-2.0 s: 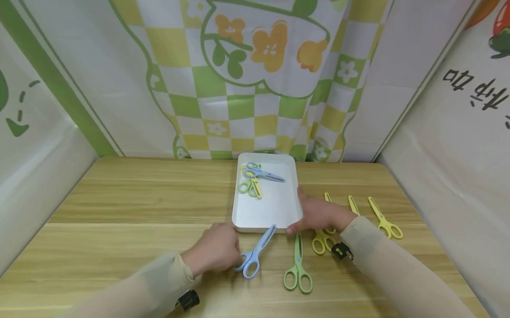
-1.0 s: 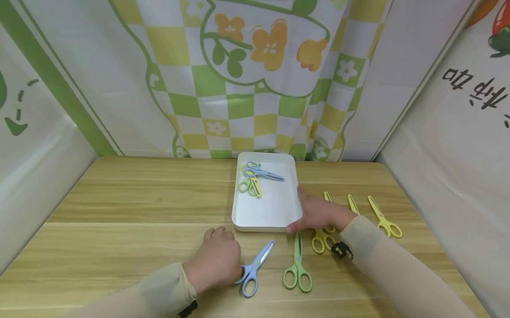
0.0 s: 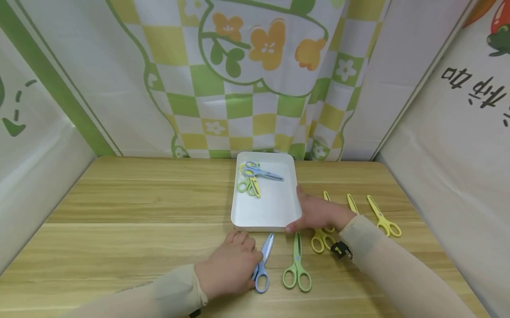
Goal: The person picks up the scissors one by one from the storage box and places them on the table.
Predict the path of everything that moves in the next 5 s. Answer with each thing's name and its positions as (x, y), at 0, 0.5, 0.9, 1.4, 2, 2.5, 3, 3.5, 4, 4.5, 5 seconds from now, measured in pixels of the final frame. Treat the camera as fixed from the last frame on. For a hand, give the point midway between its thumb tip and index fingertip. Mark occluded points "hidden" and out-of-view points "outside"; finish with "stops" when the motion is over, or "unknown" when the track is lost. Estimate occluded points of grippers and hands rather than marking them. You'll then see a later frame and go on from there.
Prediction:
blue scissors: (261, 173) (261, 173) (261, 173) (261, 173) (261, 173) (261, 173) (264, 178) (264, 178) (264, 184) (265, 188) (263, 189)
left hand: (247, 271) (252, 274) (252, 274) (272, 239) (251, 177) (251, 181) (254, 187) (242, 168) (246, 174) (243, 179) (240, 181)

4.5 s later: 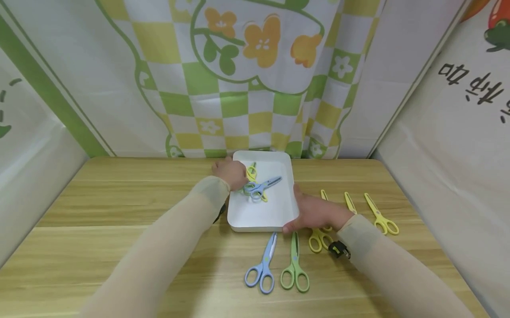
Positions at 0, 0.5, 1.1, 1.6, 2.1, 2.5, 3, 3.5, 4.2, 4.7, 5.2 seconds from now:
blue scissors: (261, 187) (259, 188) (258, 190) (258, 195) (258, 198) (254, 201) (248, 213) (238, 231) (235, 249) (231, 256) (237, 256)
left hand: (239, 178) (236, 181) (232, 187) (233, 190) (231, 196) (226, 201) (219, 213) (215, 229) (206, 245) (207, 253) (221, 262)

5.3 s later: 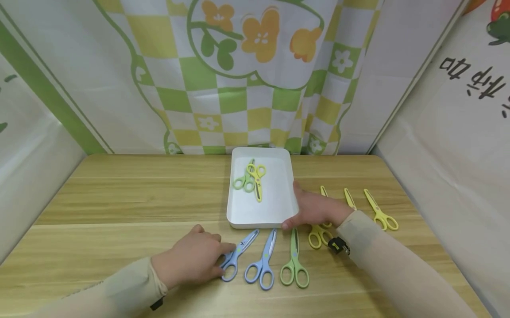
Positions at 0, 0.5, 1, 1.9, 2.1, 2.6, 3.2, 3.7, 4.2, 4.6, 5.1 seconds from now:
yellow scissors: (257, 180) (257, 180) (257, 180) (261, 187) (261, 187) (260, 180) (267, 189) (266, 197) (266, 197) (267, 199) (264, 207)
left hand: (223, 259) (220, 262) (237, 215) (256, 210) (260, 210) (271, 204) (270, 205) (260, 183) (254, 184) (255, 187) (248, 194)

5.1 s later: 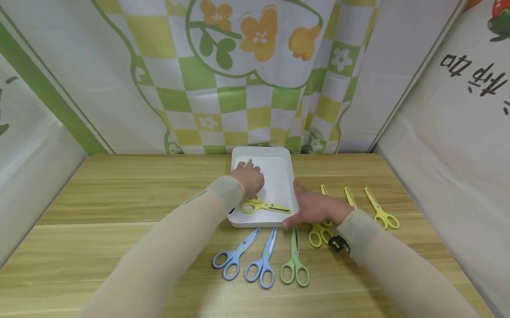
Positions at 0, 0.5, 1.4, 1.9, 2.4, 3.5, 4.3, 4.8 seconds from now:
yellow scissors: (264, 206) (266, 203) (265, 187) (247, 181) (210, 182) (208, 206) (220, 215) (222, 217)
left hand: (248, 193) (247, 192) (236, 189) (220, 188) (185, 190) (203, 208) (216, 216) (219, 218)

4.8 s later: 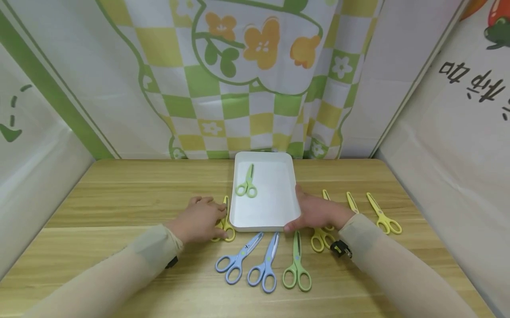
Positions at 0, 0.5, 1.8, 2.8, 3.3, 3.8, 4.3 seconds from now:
yellow scissors: (226, 220) (226, 221) (228, 230) stops
green scissors: (248, 182) (248, 182) (248, 182) (261, 188) stops
left hand: (222, 222) (223, 222) (243, 199) (256, 208) (254, 193) (244, 191) (243, 192)

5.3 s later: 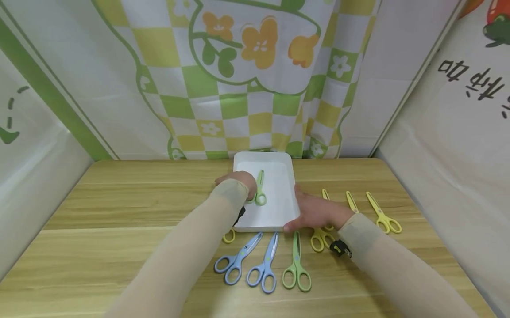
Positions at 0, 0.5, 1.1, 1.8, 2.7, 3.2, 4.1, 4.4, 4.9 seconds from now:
green scissors: (260, 190) (258, 190) (256, 193) (253, 194) (236, 187) (198, 204) (195, 220) stops
left hand: (241, 190) (241, 191) (241, 194) (235, 194) (215, 193) (179, 210) (177, 228) stops

